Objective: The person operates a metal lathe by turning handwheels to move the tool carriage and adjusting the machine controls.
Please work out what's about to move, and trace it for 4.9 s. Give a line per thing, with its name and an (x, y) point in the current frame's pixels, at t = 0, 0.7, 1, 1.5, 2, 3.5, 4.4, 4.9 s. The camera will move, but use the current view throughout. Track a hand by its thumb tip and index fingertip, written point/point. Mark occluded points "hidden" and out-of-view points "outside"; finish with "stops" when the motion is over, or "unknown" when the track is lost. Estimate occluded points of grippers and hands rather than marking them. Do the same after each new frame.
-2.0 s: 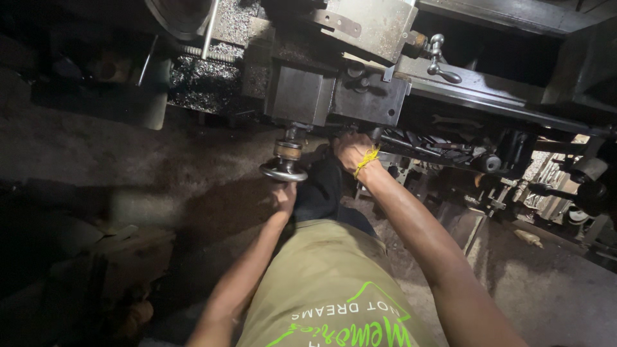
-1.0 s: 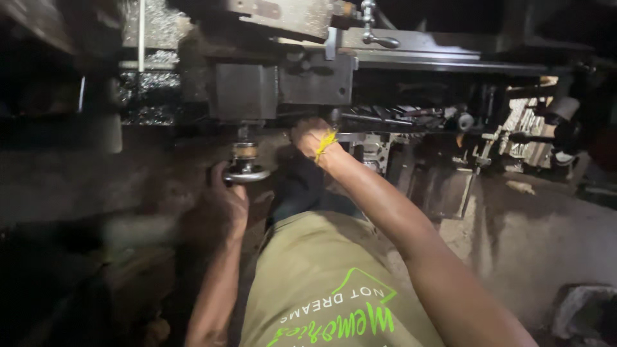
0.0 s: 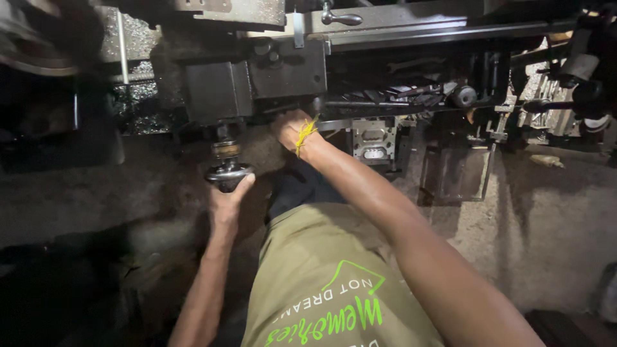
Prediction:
chrome cross-slide handwheel: (228, 173) (236, 173) (237, 174) (240, 172) (244, 171) (247, 171) (239, 174) (237, 175)
left hand: (247, 179)/(232, 169) (261, 168)/(250, 174) (267, 166)/(255, 168) (276, 175)/(269, 168) (273, 161)/(269, 162) (240, 177)/(227, 163) (233, 178)/(206, 159) (218, 171)/(245, 162)

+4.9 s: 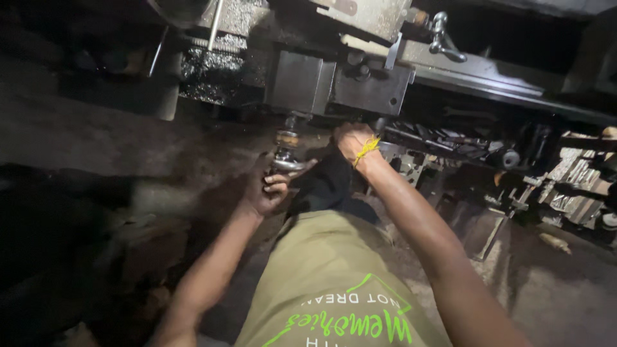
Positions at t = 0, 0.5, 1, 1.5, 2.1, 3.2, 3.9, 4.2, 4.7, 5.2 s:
left hand: (270, 154)/(294, 153) (299, 163)/(293, 164) (311, 161)/(274, 157) (312, 157)/(265, 153) (288, 164)/(305, 165) (298, 178)/(296, 175) (289, 167)/(289, 162) (317, 179)/(318, 175) (309, 173)/(308, 165) (313, 163)/(304, 165)
right hand: (338, 137)/(341, 137) (340, 136)/(343, 135) (340, 135)/(343, 134) (341, 136)/(343, 135) (338, 132)/(343, 133) (351, 142)/(350, 137) (355, 143)/(351, 135) (355, 143)/(356, 137) (352, 137)/(350, 131) (351, 138)/(349, 134)

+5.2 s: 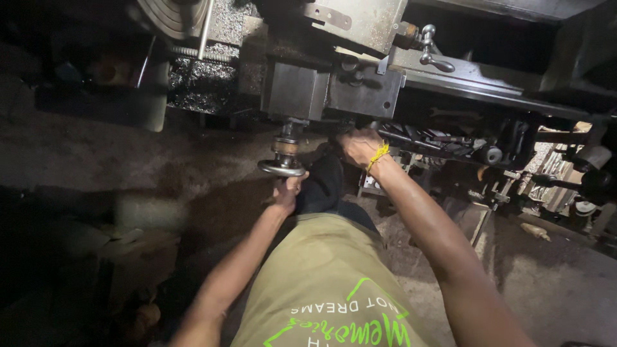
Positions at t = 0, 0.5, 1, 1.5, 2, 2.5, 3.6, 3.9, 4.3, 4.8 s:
left hand: (310, 170)/(301, 172) (296, 166)/(288, 170) (292, 169)/(281, 164) (280, 171)/(268, 154) (266, 173)/(264, 153) (283, 173)/(255, 151) (312, 164)/(266, 164) (314, 171)/(307, 168) (315, 168)/(311, 163) (301, 158)/(289, 163)

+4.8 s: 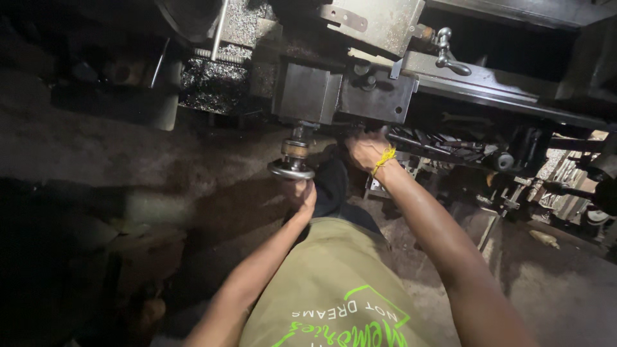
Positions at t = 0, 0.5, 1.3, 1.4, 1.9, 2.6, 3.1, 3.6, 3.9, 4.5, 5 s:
left hand: (309, 162)/(297, 166) (272, 161)/(287, 161) (278, 178)/(288, 162) (277, 179)/(288, 162) (283, 179)/(268, 150) (294, 171)/(293, 168) (313, 171)/(291, 166) (316, 166)/(272, 164) (306, 173)/(280, 158) (296, 178)/(294, 179) (308, 174)/(305, 171)

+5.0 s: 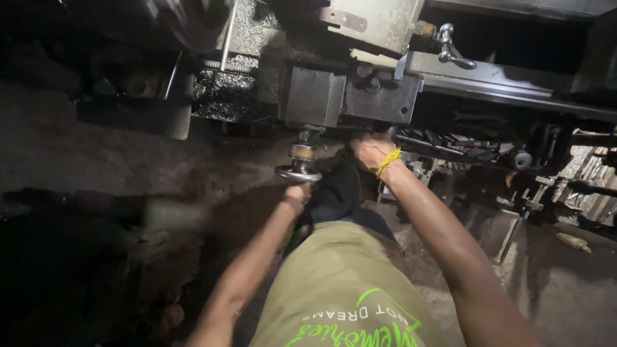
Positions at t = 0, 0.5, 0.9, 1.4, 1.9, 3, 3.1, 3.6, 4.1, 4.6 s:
left hand: (318, 178)/(315, 175) (328, 198)/(333, 195) (320, 202)/(321, 197) (308, 189)/(291, 169) (300, 192)/(281, 165) (288, 174)/(286, 166) (287, 175)/(286, 165) (288, 171)/(288, 164) (304, 179)/(309, 171) (315, 179)/(316, 165)

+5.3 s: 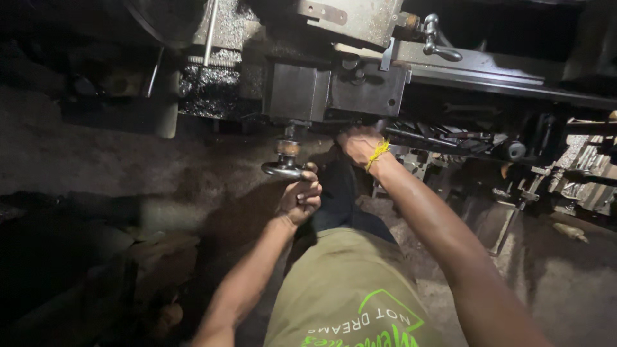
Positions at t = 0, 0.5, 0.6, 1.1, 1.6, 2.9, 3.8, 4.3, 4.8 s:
left hand: (310, 182)/(311, 170) (268, 162)/(298, 169) (264, 161)/(294, 169) (263, 163)/(286, 175) (271, 163)/(275, 175) (251, 152)/(282, 165) (284, 163)/(297, 164) (271, 159)/(301, 160) (270, 156)/(306, 161)

